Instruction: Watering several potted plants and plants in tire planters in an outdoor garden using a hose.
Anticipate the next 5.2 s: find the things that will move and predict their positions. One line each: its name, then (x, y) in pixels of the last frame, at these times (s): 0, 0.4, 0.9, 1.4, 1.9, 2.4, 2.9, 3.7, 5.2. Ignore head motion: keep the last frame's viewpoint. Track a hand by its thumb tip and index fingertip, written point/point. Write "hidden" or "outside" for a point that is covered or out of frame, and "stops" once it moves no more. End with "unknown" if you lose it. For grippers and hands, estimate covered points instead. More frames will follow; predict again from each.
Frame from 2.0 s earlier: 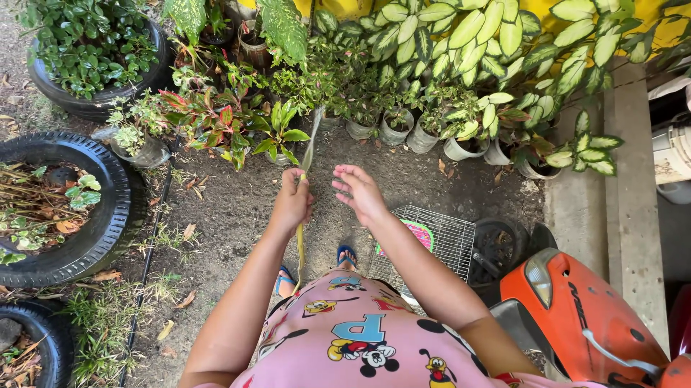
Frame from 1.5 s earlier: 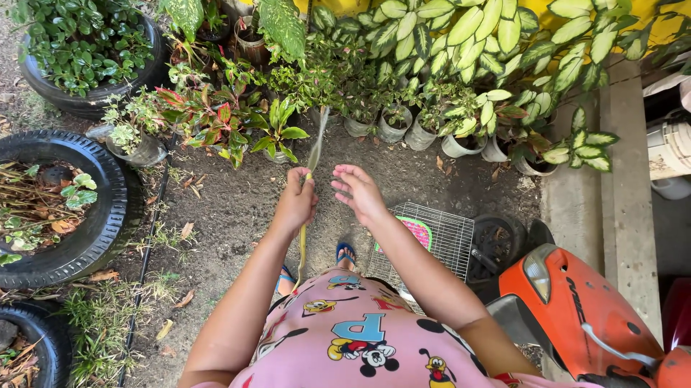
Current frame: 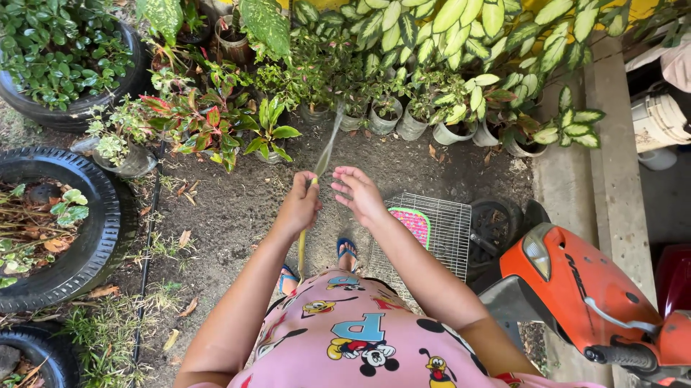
left hand: (318, 185)/(317, 180) (323, 184)/(321, 180) (323, 184)/(321, 179) (328, 185)/(326, 180) (328, 186)/(327, 182) (329, 186)/(328, 182) (330, 187)/(328, 182) (329, 188)/(327, 183) (338, 192)/(338, 186)
right hand: (344, 176)/(338, 170) (350, 178)/(344, 173) (354, 180)/(348, 175) (355, 181)/(349, 175) (354, 181)/(348, 176) (354, 181)/(349, 176) (354, 182)/(348, 177) (355, 182)/(349, 178) (365, 184)/(361, 176)

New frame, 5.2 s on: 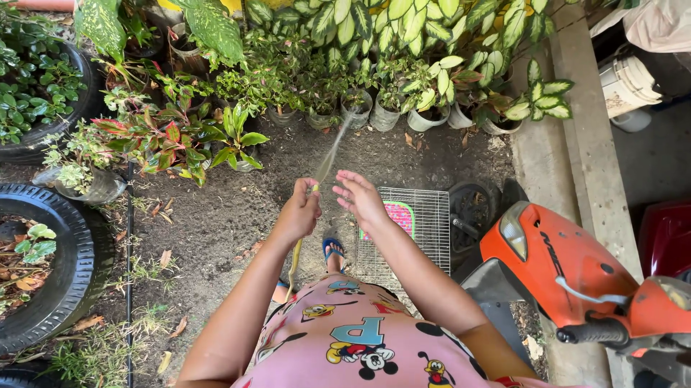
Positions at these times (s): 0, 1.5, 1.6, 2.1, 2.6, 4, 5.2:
yellow garden hose: (297, 252) (295, 250) (295, 251) (292, 238) (272, 215) (273, 212) (285, 230)
left hand: (318, 192)/(317, 186) (316, 188)/(314, 185) (316, 189)/(315, 185) (289, 173)/(287, 168) (269, 143)/(267, 140) (269, 136)/(266, 134) (281, 164)/(278, 158)

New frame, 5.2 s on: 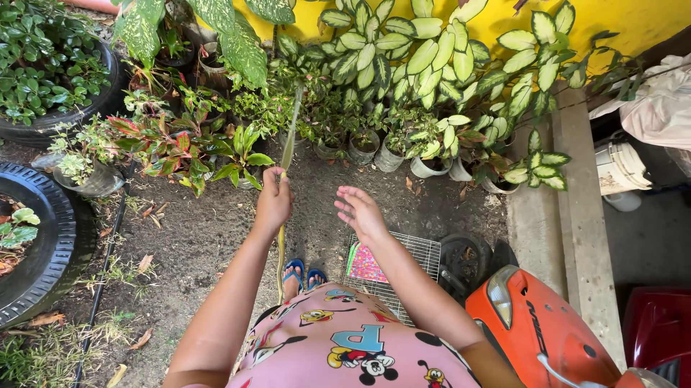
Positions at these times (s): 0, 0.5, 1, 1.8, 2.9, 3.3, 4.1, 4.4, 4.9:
yellow garden hose: (281, 241) (278, 253) (234, 350) outside outside outside outside outside outside
left hand: (286, 178)/(284, 172) (284, 183)/(281, 178) (222, 277)/(221, 272) outside outside outside outside outside outside
right hand: (347, 194)/(340, 189) (338, 192)/(331, 186) (269, 198)/(263, 195) (144, 300)/(135, 299) (60, 387)/outside (67, 377)/(64, 377) (113, 341)/(107, 338) (131, 325)/(125, 321) (154, 304)/(149, 298)

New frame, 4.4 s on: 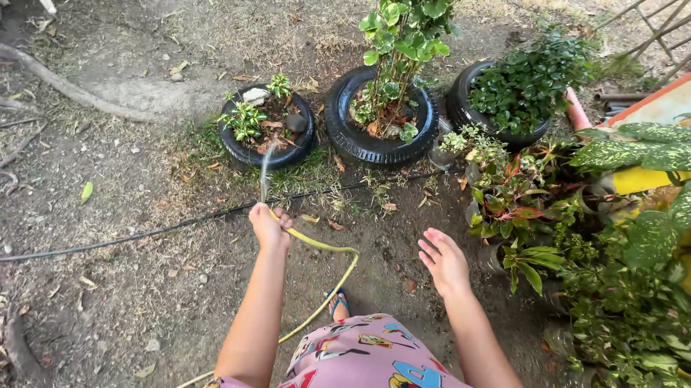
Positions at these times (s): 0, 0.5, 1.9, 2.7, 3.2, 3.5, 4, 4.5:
yellow garden hose: (311, 241) (325, 241) (468, 321) (482, 331) (481, 330) (480, 331) (476, 347) (478, 350)
left hand: (265, 204)/(266, 206) (323, 187)/(323, 186) (539, 349)/(537, 348) (556, 355)/(553, 353) (551, 353)/(551, 351) (551, 355)/(550, 353) (546, 386)/(546, 385) outside/(552, 387)
right hand: (436, 238)/(432, 231) (459, 251)/(455, 242) outside outside outside outside outside outside

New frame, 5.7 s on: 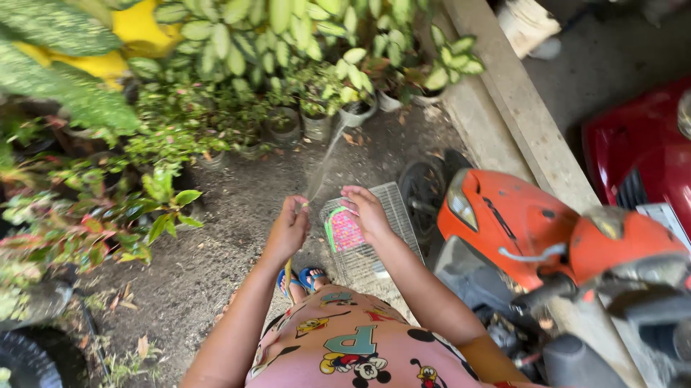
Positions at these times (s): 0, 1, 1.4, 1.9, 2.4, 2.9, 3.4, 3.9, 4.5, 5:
yellow garden hose: (288, 272) outside outside outside outside outside outside outside outside hidden
left hand: (308, 209)/(307, 203) (221, 347)/(221, 339) outside outside outside outside outside outside outside unknown
right hand: (351, 193)/(346, 189) (233, 230)/(229, 228) (188, 298)/(182, 295) outside outside outside outside outside outside outside

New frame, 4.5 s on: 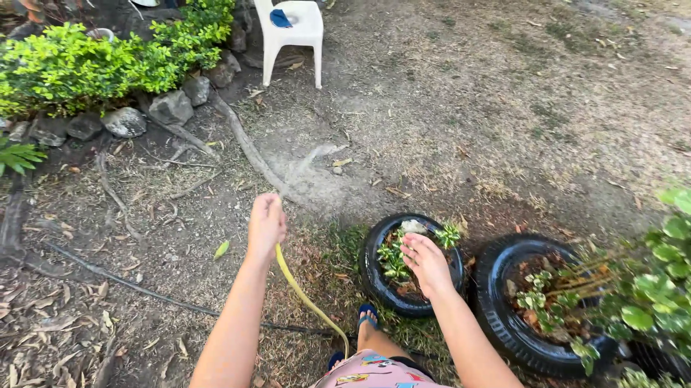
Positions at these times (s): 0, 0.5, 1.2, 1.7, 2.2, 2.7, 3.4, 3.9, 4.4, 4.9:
yellow garden hose: (289, 277) (275, 180) (271, 154) (270, 150) (271, 148) (270, 145) (273, 144) (275, 143) (279, 150) (344, 238)
left hand: (282, 207)/(284, 203) (261, 105)/(257, 98) (253, 76)/(252, 72) (254, 73)/(253, 69) (255, 74)/(254, 69) (253, 68)/(253, 64) (257, 66)/(256, 61) (257, 65)/(256, 61) (267, 77)/(266, 72) (390, 214)/(394, 214)
right hand: (415, 242)/(409, 236) (408, 194)/(402, 190) (413, 182)/(406, 176) (409, 183)/(403, 178) (409, 184)/(402, 178) (410, 184)/(404, 178) (414, 188)/(409, 182) (417, 190)/(411, 183) (420, 193)/(415, 187) (445, 231)/(445, 225)

